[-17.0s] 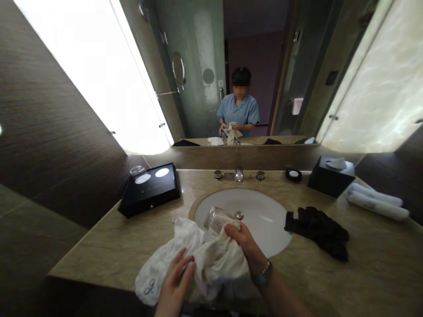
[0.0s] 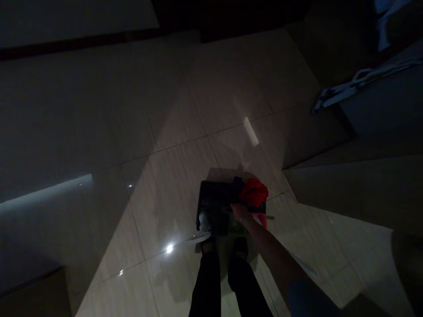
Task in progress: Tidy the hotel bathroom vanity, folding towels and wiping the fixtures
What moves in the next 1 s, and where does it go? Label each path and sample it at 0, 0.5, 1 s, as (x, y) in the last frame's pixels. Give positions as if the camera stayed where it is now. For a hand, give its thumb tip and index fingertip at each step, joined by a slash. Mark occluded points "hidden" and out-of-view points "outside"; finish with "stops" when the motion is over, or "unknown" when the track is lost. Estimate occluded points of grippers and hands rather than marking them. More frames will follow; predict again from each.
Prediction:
black cleaning caddy with supplies: (231, 210) (281, 204) hidden
teal plastic container: (219, 225) (240, 222) outside
right hand: (232, 214)/(230, 209) (271, 208)/(271, 194) unknown

